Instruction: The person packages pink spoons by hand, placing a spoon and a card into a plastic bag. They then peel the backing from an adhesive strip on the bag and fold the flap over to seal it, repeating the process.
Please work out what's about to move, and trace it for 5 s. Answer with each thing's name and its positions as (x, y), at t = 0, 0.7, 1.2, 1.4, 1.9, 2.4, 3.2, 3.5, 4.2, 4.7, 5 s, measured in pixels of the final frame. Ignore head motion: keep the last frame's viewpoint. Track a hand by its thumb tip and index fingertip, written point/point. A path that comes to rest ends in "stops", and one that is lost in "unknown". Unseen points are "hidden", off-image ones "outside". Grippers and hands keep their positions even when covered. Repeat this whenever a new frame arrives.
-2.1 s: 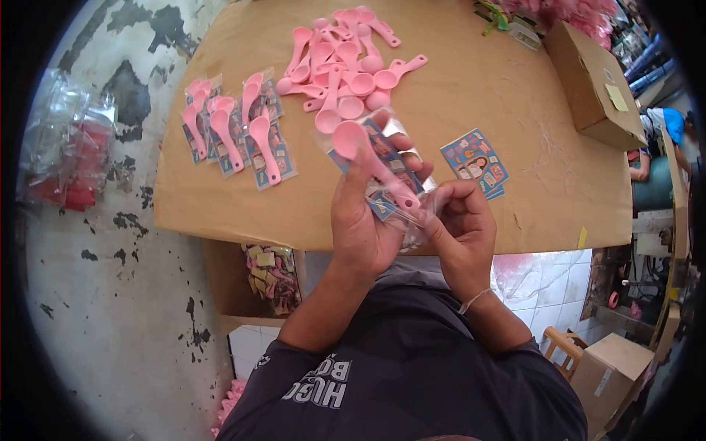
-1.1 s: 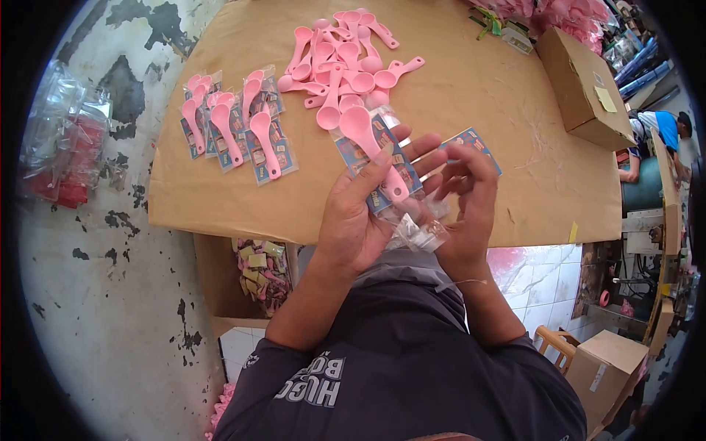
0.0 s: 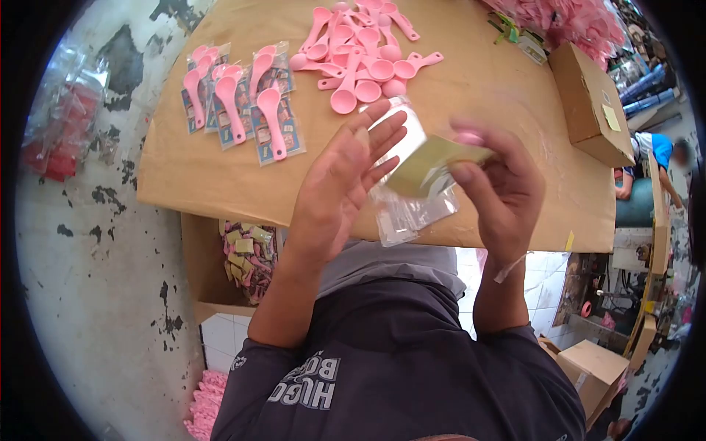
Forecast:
pink plastic spoon: (468, 139) hidden hidden hidden hidden hidden hidden hidden (263, 116) stops
blue printed card: (436, 166) (412, 206) (425, 210) (427, 211) (405, 190) (411, 192) (413, 216) (419, 199) (270, 126) stops
clear plastic bag: (434, 169) (418, 195) (434, 196) (431, 203) (408, 184) (413, 189) (415, 214) (422, 198) (267, 120) stops
stack of clear plastic bags: (408, 154) (408, 154) (408, 154) (408, 154) (408, 154) (408, 154) (408, 154) (408, 154) (400, 169) (401, 168) (389, 169)
left hand: (353, 127)/(380, 97) (424, 184)/(421, 125) (440, 197)/(443, 135) (440, 199)/(440, 143) (412, 158)/(414, 142) (403, 160)/(409, 141) (393, 182)/(395, 169) (401, 197)/(395, 144) (249, 152)/(258, 126) (350, 190)/(365, 169) (353, 190)/(367, 172)
right hand: (451, 163)/(465, 118) (453, 151)/(463, 126) (469, 148)/(477, 133) (477, 146)/(487, 133) (514, 162)/(511, 153) (449, 160)/(443, 154) (449, 188)/(449, 183) (446, 186)/(472, 147) (417, 212)/(429, 181) (438, 185)/(451, 162) (417, 201)/(428, 175)

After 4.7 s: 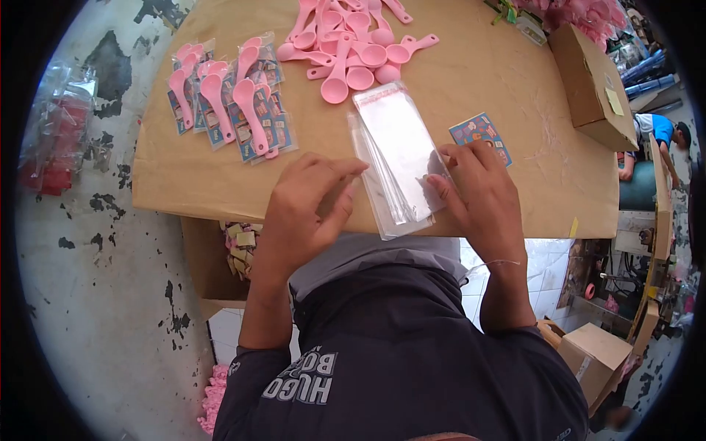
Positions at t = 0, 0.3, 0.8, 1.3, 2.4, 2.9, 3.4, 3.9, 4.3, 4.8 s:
stack of clear plastic bags: (397, 158) (385, 159) (389, 159) (388, 160) (387, 160) (388, 162) (387, 161) (386, 163) (385, 149) (430, 168)
right hand: (437, 175)/(450, 151) (416, 193)/(426, 165) (424, 182)/(429, 164) (413, 203)/(412, 157) (407, 203)/(412, 164) (416, 231)/(404, 170) (414, 221)/(409, 173) (422, 221)/(415, 192) (434, 199)/(432, 189) (446, 189)/(430, 182)

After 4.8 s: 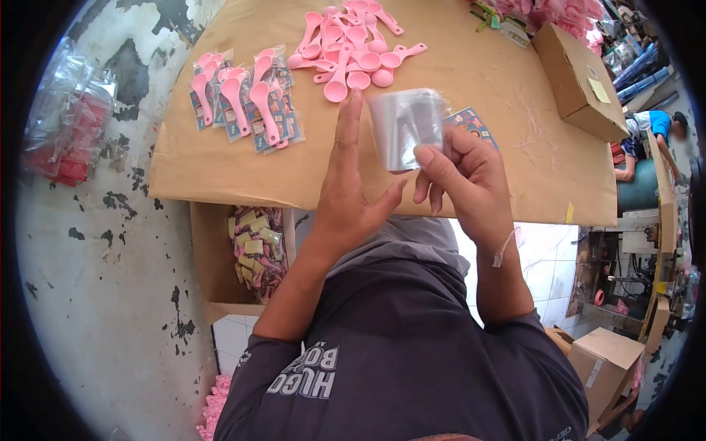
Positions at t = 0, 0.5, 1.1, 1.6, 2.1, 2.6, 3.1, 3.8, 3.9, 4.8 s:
stack of clear plastic bags: (407, 129) (349, 140) (335, 139) (330, 133) (325, 130) (332, 131) (329, 130) (330, 136) (336, 138) (381, 158)
clear plastic bag: hidden hidden hidden (355, 142) (369, 145) (383, 147) (383, 146) (342, 140) (344, 141) (376, 157)
left hand: (397, 176)/(360, 94) (364, 121)/(373, 97) (347, 118)/(355, 97) (335, 105)/(343, 89) (336, 106)/(336, 84) (351, 108)/(351, 85) (347, 110)/(349, 85) (333, 106)/(336, 86) (337, 107)/(343, 88) (280, 119)/(266, 87)
right hand: (424, 149)/(413, 149) (439, 110)/(418, 109) (392, 170)/(395, 153) (415, 154)/(416, 148) (447, 127)/(431, 122) (430, 146)/(437, 146) (437, 147)/(449, 144) (411, 161)/(427, 141) (412, 159)/(430, 136) (419, 169)/(423, 180)

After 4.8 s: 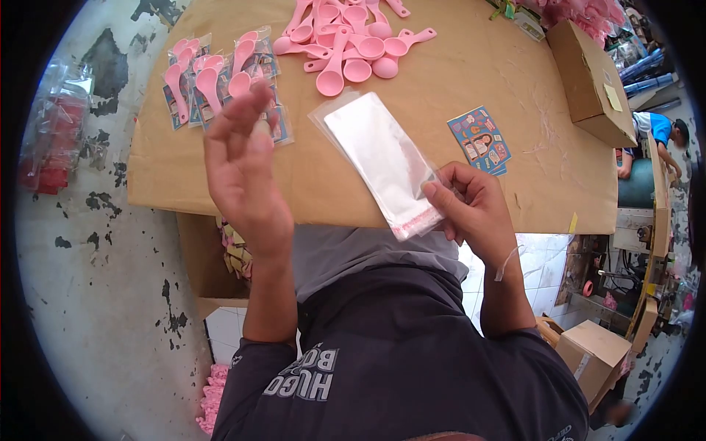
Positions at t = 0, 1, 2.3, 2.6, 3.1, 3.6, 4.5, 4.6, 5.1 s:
stack of clear plastic bags: (382, 163) (372, 147) stops
clear plastic bag: (377, 165) (367, 152) (372, 149) (372, 147) (427, 113) (455, 106) (366, 151) (364, 150) (331, 107)
left hand: (261, 130)/(243, 87) (425, 303)/(443, 286) (378, 165)/(396, 169) (376, 161)/(395, 165) (392, 169)/(409, 171) (456, 297)/(460, 283) (366, 135)/(369, 125) (362, 133)/(363, 122) (344, 137)/(353, 123)
right hand: (427, 183)/(430, 194) (420, 164)/(428, 167) (425, 163)/(433, 167) (424, 162)/(432, 166) (458, 147)/(455, 152) (492, 144)/(488, 151) (417, 180)/(424, 146) (412, 176)/(420, 142) (486, 161)/(476, 134)

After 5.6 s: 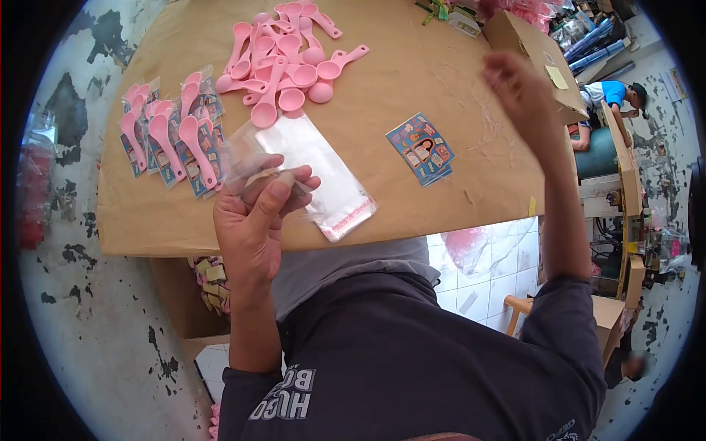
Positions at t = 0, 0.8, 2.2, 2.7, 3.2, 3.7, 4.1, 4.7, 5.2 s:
clear plastic bag: (256, 163) (261, 171) (269, 189) (253, 186) (273, 160) (303, 160) (316, 163) (319, 182) (315, 195)
blue printed card: hidden (473, 138) (428, 75) (469, 41) (354, 176) (351, 188) (320, 161) (319, 177) (296, 180)
left hand: (276, 178)/(277, 152) (268, 175)/(277, 151) (289, 198)/(285, 166) (262, 185)/(264, 157) (270, 152)/(271, 124) (304, 160)/(304, 133) (317, 164)/(312, 136) (297, 153)/(255, 97) (285, 159)/(263, 101)
right hand: (484, 72)/(492, 59) (468, 140)/(472, 140) (432, 75)/(437, 65) (468, 47)/(479, 42) (364, 187)/(360, 182) (366, 193)/(364, 188) (357, 177)/(359, 164) (348, 177)/(344, 172) (323, 191)/(345, 187)

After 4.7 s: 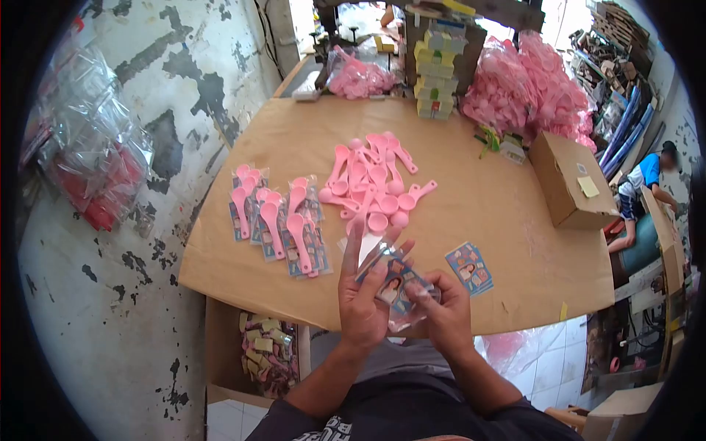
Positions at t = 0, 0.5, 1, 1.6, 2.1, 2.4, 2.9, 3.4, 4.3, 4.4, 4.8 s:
clear plastic bag: (395, 284) (391, 292) (330, 279) (310, 288) (309, 268) (358, 276) (387, 286) (385, 300) (404, 289) (406, 294) (413, 301)
blue printed card: (395, 281) (381, 280) (332, 277) (304, 284) (308, 265) (351, 271) (381, 280) (375, 283) (400, 301) (404, 305) (413, 313)
pink plastic spoon: (417, 195) (417, 195) (417, 195) (424, 212) (410, 293) (377, 288) (371, 270) (368, 273) (390, 329) (391, 332) hidden
left hand: (385, 262)/(360, 218) (379, 265)/(366, 223) (317, 251)/(322, 232) (280, 262)/(294, 244) (277, 251)/(294, 221) (327, 252)/(352, 234) (369, 259)/(386, 239) (366, 254)/(393, 239) (403, 280)/(398, 242) (406, 286)/(401, 243) (412, 299)/(409, 253)
right hand: (415, 284)/(412, 280) (396, 290)/(412, 290) (403, 304)/(411, 298) (439, 212)/(439, 204) (429, 302)/(426, 295) (407, 307)/(402, 289) (399, 302)/(419, 278) (415, 294)/(398, 283) (430, 261)/(434, 236) (422, 260)/(422, 242) (429, 259)/(427, 249)

